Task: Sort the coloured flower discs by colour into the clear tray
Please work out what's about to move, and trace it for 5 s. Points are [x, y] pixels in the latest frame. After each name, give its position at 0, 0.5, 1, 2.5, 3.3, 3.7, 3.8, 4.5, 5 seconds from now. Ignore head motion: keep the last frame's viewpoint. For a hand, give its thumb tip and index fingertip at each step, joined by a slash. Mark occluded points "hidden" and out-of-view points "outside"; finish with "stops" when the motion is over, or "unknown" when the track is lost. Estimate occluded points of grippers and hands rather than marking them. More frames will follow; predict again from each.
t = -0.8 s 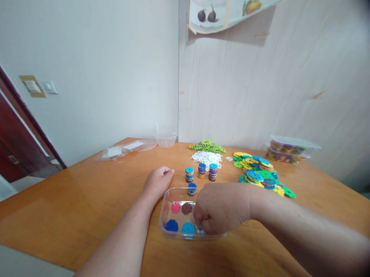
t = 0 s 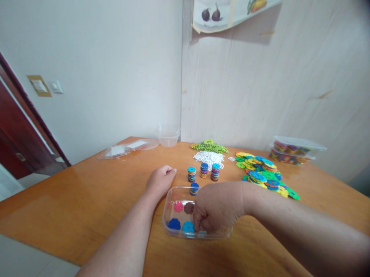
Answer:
sky blue flower disc: hidden hidden hidden [217, 180] [190, 220] [188, 226] stops
right hand: [210, 227]/[209, 240] [212, 217]/[210, 226] [224, 191]/[218, 198] [221, 186]/[218, 181] [201, 214]/[188, 217] [198, 216]/[186, 220] [198, 217]/[186, 220] [204, 195]/[197, 197] [219, 188]/[216, 184]

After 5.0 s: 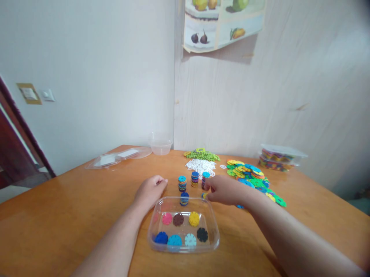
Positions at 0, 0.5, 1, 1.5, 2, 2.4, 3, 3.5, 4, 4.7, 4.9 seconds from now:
yellow flower disc: [205, 195] [206, 195] [205, 194] [203, 186] [195, 217] stops
brown flower disc: hidden hidden hidden [205, 197] [205, 197] [205, 197] [205, 197] [205, 197] [205, 197] [206, 184] [201, 182]
right hand: [210, 197]/[207, 193] [209, 199]/[209, 196] [210, 200]/[211, 197] [208, 194]/[204, 189] [201, 219]/[191, 215] [203, 209]/[197, 208] [196, 224]/[178, 190] [197, 220]/[179, 188] [211, 192]/[210, 191] [212, 192]/[207, 189] [205, 190]/[200, 187]

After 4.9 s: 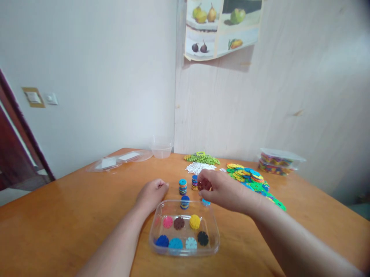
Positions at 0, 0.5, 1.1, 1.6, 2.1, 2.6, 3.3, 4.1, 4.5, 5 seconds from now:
brown flower disc: [201, 185] [177, 224] [176, 225] [178, 224] stops
sky blue flower disc: [206, 202] [206, 202] [206, 202] [206, 202] [206, 202] [206, 202] [205, 190] [175, 240] [176, 243] [176, 243]
right hand: [205, 194]/[200, 191] [182, 224]/[181, 223] [181, 226]/[184, 226] [181, 229]/[183, 231] [197, 197]/[196, 201] [210, 206]/[204, 197] [211, 197]/[209, 193] [187, 246]/[177, 250] [187, 238]/[174, 244] [213, 196]/[212, 197]

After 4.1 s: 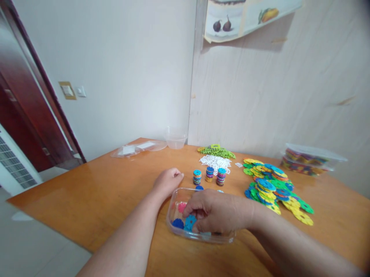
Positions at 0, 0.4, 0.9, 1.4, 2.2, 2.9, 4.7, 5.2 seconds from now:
pale blue flower disc: [221, 193] [221, 193] [221, 193] [219, 191] [215, 192] [206, 229] stops
right hand: [203, 230]/[193, 232] [202, 223]/[190, 227] [229, 188]/[227, 189] [223, 198]/[224, 195] [222, 190]/[223, 192] [210, 220]/[216, 228] [223, 200]/[224, 196] [224, 187]/[223, 186]

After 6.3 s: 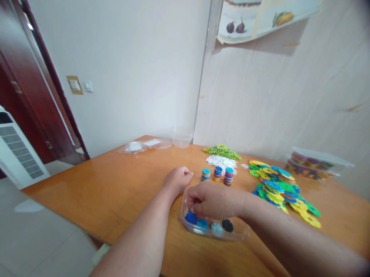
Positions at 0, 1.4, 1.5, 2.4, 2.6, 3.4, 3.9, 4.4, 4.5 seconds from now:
sky blue flower disc: [206, 172] [206, 172] [206, 172] [208, 180] [208, 198] [204, 222] stops
right hand: [199, 211]/[192, 216] [212, 168]/[210, 163] [209, 172]/[207, 165] [215, 184]/[208, 180] [217, 199]/[208, 201] [211, 212]/[202, 218] [210, 214]/[208, 223] [222, 161]/[217, 161] [219, 164]/[215, 161]

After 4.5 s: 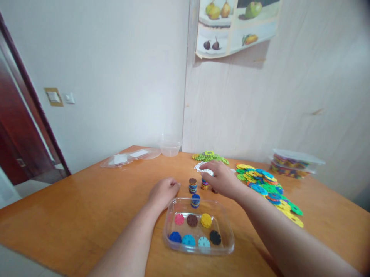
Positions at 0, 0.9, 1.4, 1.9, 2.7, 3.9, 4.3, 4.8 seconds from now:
brown flower disc: [193, 181] [193, 179] [191, 220] stops
dark blue flower disc: [204, 178] [204, 178] [204, 178] [204, 178] hidden [204, 171] [202, 211] [195, 213]
right hand: [205, 173]/[201, 170] [194, 183]/[194, 182] [197, 223]/[194, 224] [201, 230]/[201, 237] [207, 191]/[201, 193] [205, 175]/[204, 170] [211, 219]/[200, 210] [205, 223]/[195, 217]

